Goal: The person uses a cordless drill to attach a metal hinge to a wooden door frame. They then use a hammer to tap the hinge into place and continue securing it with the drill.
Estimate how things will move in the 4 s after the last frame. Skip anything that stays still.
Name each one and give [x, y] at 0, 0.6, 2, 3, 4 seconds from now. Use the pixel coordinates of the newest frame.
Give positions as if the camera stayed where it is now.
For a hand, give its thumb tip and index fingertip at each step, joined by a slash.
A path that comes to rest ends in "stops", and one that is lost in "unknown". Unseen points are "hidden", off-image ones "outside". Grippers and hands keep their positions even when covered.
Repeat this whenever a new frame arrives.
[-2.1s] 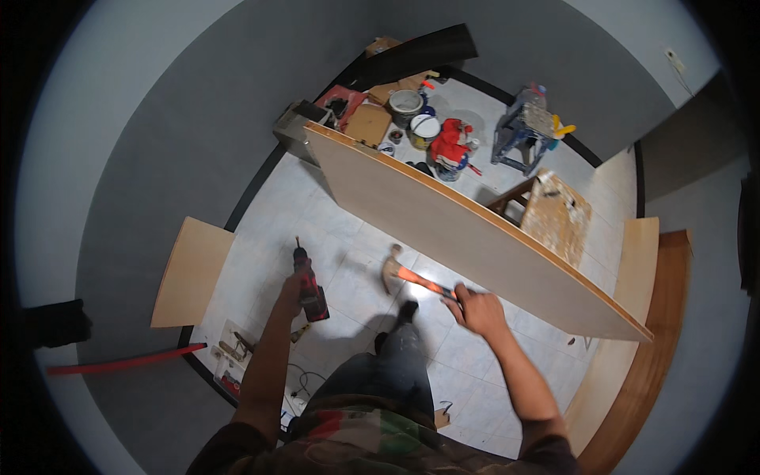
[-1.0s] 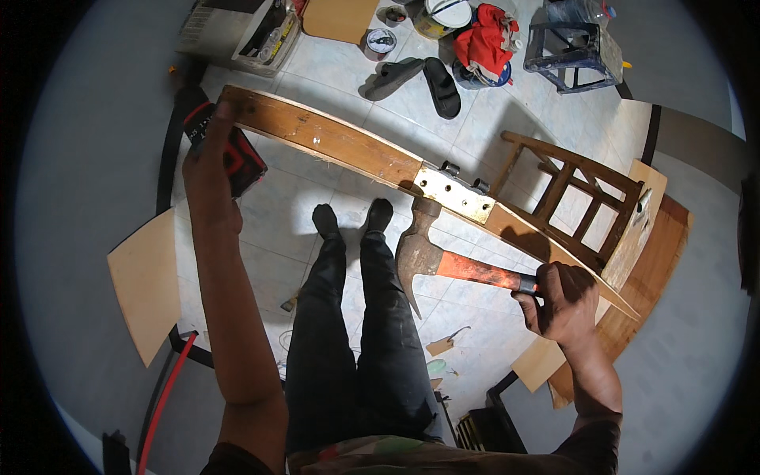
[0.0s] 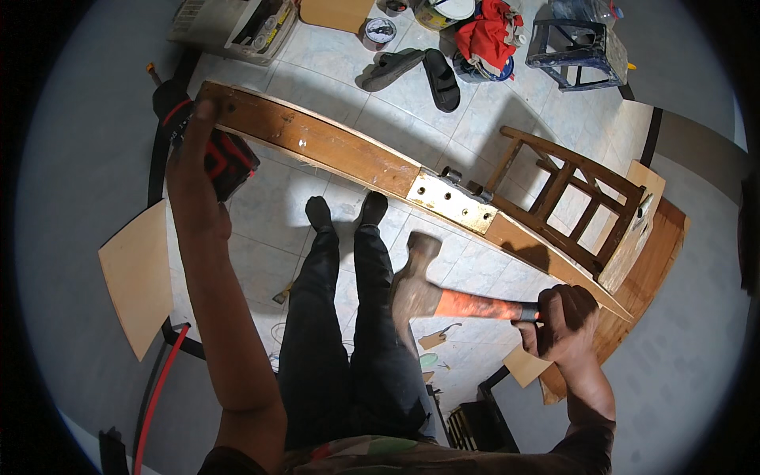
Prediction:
claw hammer with orange handle: [461, 304] [460, 285] [415, 344] [432, 275] [409, 313]
red and black cordless drill: [208, 142] [210, 152] [202, 163] [205, 154] [205, 150]
left hand: [205, 99]/[215, 111] [198, 113]/[209, 114] [187, 121]/[200, 121] [186, 111]/[199, 105] [191, 109]/[205, 108]
right hand: [511, 314]/[545, 303] [505, 310]/[539, 301] [479, 345]/[512, 325] [487, 309]/[518, 306] [473, 329]/[509, 323]

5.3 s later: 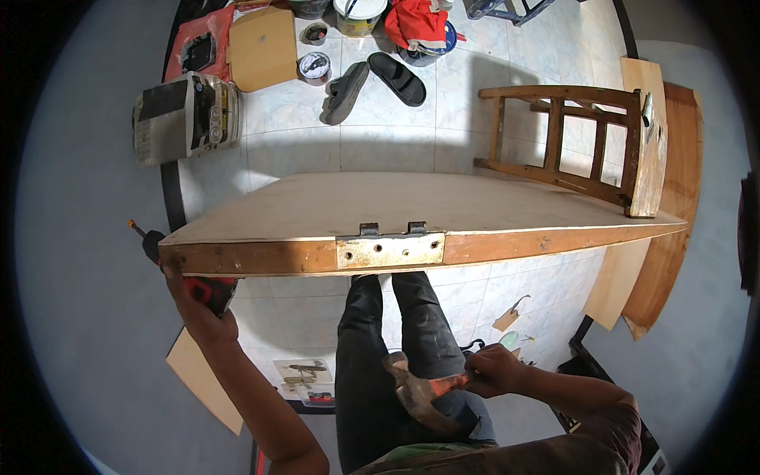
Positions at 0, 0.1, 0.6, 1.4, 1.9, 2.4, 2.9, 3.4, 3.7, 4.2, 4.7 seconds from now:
claw hammer with orange handle: [437, 387] [424, 392] [406, 379] [396, 397] [398, 401] [489, 400] [552, 376] [536, 347] [533, 338] [535, 326] [534, 326]
red and black cordless drill: [199, 285] [200, 289] [203, 287] [215, 282] [293, 325] [398, 342] [507, 365] [560, 344] [558, 335] [540, 337] [536, 333]
left hand: [163, 264]/[176, 245] [163, 268]/[173, 248] [164, 267]/[178, 248] [170, 273]/[186, 251] [304, 327]/[300, 317] [395, 360]/[390, 353] [510, 367]/[503, 367] [562, 345]/[559, 343] [558, 338]/[554, 335] [544, 341]/[537, 334] [538, 337]/[534, 333]
right hand: [460, 390]/[470, 371] [459, 386]/[471, 368] [465, 369]/[487, 352] [452, 391]/[469, 374] [449, 406]/[462, 390] [464, 413]/[473, 404] [527, 385]/[519, 388] [526, 346]/[517, 349] [521, 335]/[516, 337] [523, 324]/[519, 327] [518, 320]/[518, 325]

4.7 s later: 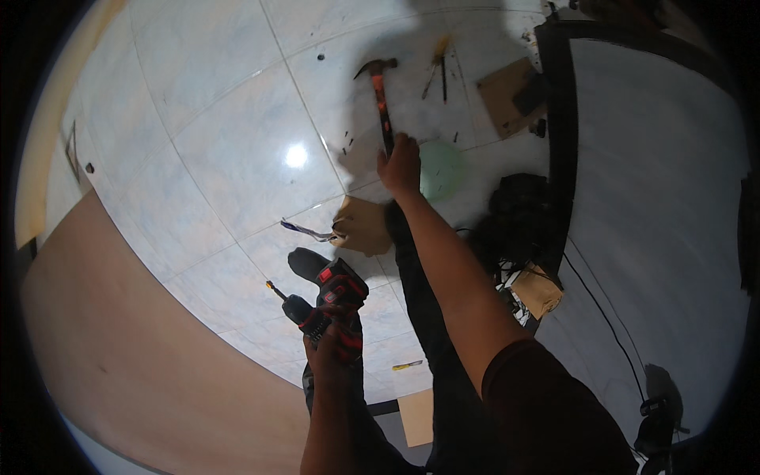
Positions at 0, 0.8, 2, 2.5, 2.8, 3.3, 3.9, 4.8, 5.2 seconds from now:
red and black cordless drill: [330, 309] [403, 8] outside hidden hidden outside outside outside outside
left hand: [331, 326]/[330, 313] outside/[414, 12] outside unknown
right hand: [379, 151]/[397, 140] [505, 33]/[515, 29] [455, 5]/[460, 13] [256, 309]/[270, 284] outside outside outside outside outside

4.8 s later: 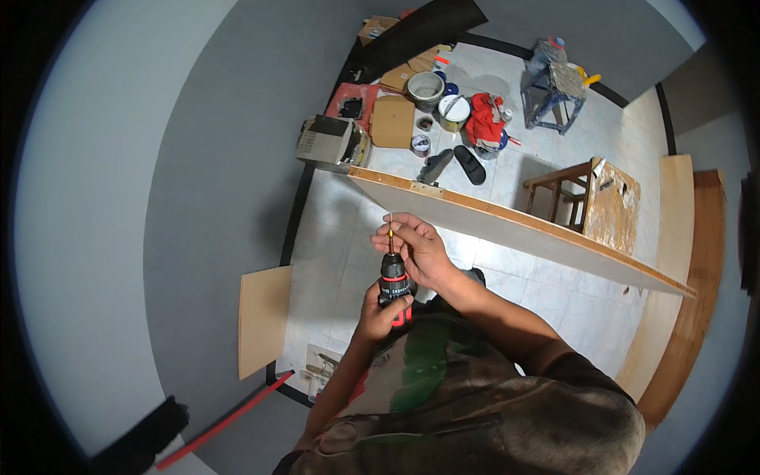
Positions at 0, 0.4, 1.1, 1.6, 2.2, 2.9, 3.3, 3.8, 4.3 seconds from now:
red and black cordless drill: [395, 289] [359, 270] [386, 251] [407, 251] [423, 228] [450, 226] [432, 231] [433, 240] [427, 245]
small screw: [389, 221] [378, 203] [400, 182] [412, 177] [405, 168] [421, 185] hidden hidden hidden
left hand: [409, 299]/[406, 287] [367, 287]/[369, 271] [399, 268]/[397, 250] [419, 268]/[416, 255] [422, 207]/[436, 221] [392, 187]/[391, 167] [412, 203]/[418, 181] [416, 201]/[425, 188] [415, 201]/[419, 195]
right hand: [396, 226]/[385, 220] [383, 209]/[372, 207] [402, 184]/[391, 190] [419, 184]/[404, 188] [440, 282]/[432, 213] [448, 245]/[457, 229] [434, 251]/[438, 236] [427, 255]/[437, 241] [422, 263]/[436, 244]

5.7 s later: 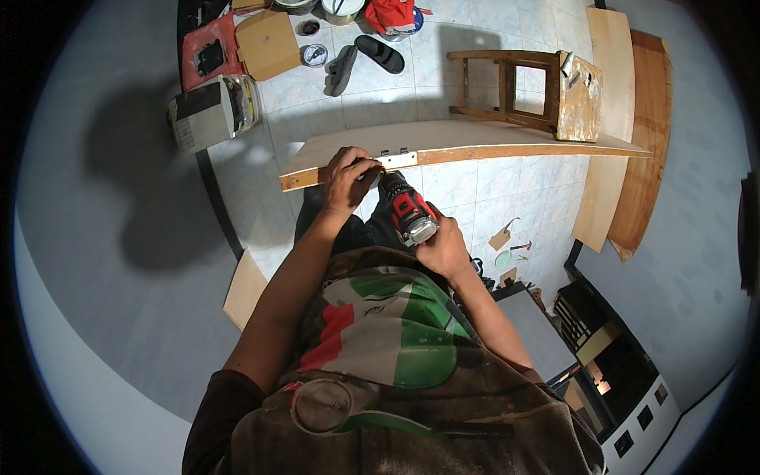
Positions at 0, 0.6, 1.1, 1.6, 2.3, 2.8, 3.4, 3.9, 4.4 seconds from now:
red and black cordless drill: [410, 211] [410, 205] [412, 202] [411, 209] [412, 194] [418, 203] stops
left hand: [377, 171]/[375, 165] [378, 172]/[377, 167] [378, 171]/[376, 165] [381, 171]/[378, 167] [387, 188]/[388, 177] [382, 166]/[399, 166] [383, 171]/[403, 172] [375, 168]/[401, 175] [383, 173]/[399, 179]
right hand: [421, 235]/[419, 213] [416, 232]/[420, 211] [416, 229]/[424, 201] [436, 209]/[426, 193] [423, 211]/[428, 188] [425, 220]/[429, 192] [424, 216]/[432, 198] [426, 212]/[432, 196] [433, 213]/[430, 187]

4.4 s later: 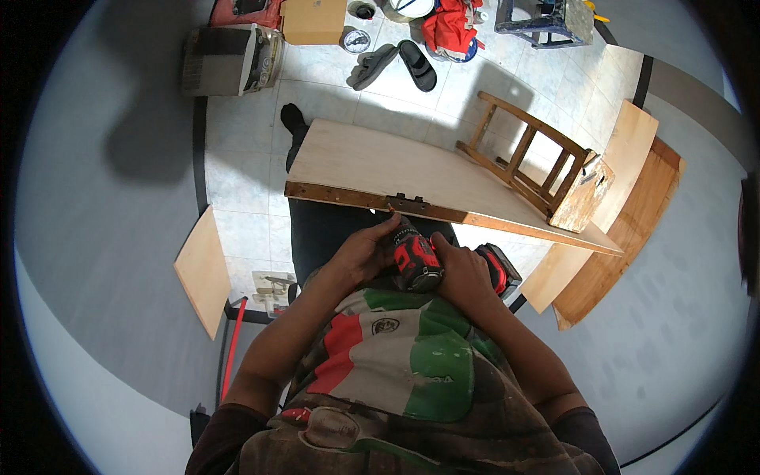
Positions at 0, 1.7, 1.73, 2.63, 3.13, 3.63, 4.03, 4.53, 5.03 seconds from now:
red and black cordless drill: [416, 258] [415, 259] [415, 258] [415, 257] [417, 257] [418, 261] [398, 271] [372, 287] [372, 288]
left hand: [394, 215]/[406, 225] [370, 187]/[367, 180] [376, 188]/[371, 179] [380, 206]/[382, 190] [379, 209]/[383, 193] [384, 209]/[385, 195] [381, 211]/[385, 195] [381, 204]/[388, 198] [374, 196]/[379, 191]
right hand: [428, 271]/[434, 246] [428, 271]/[433, 251] [427, 270]/[434, 251] [423, 270]/[432, 254] [427, 274]/[432, 247] [420, 281]/[434, 255] [401, 301]/[421, 265] [357, 304]/[385, 281] [360, 306]/[383, 290]

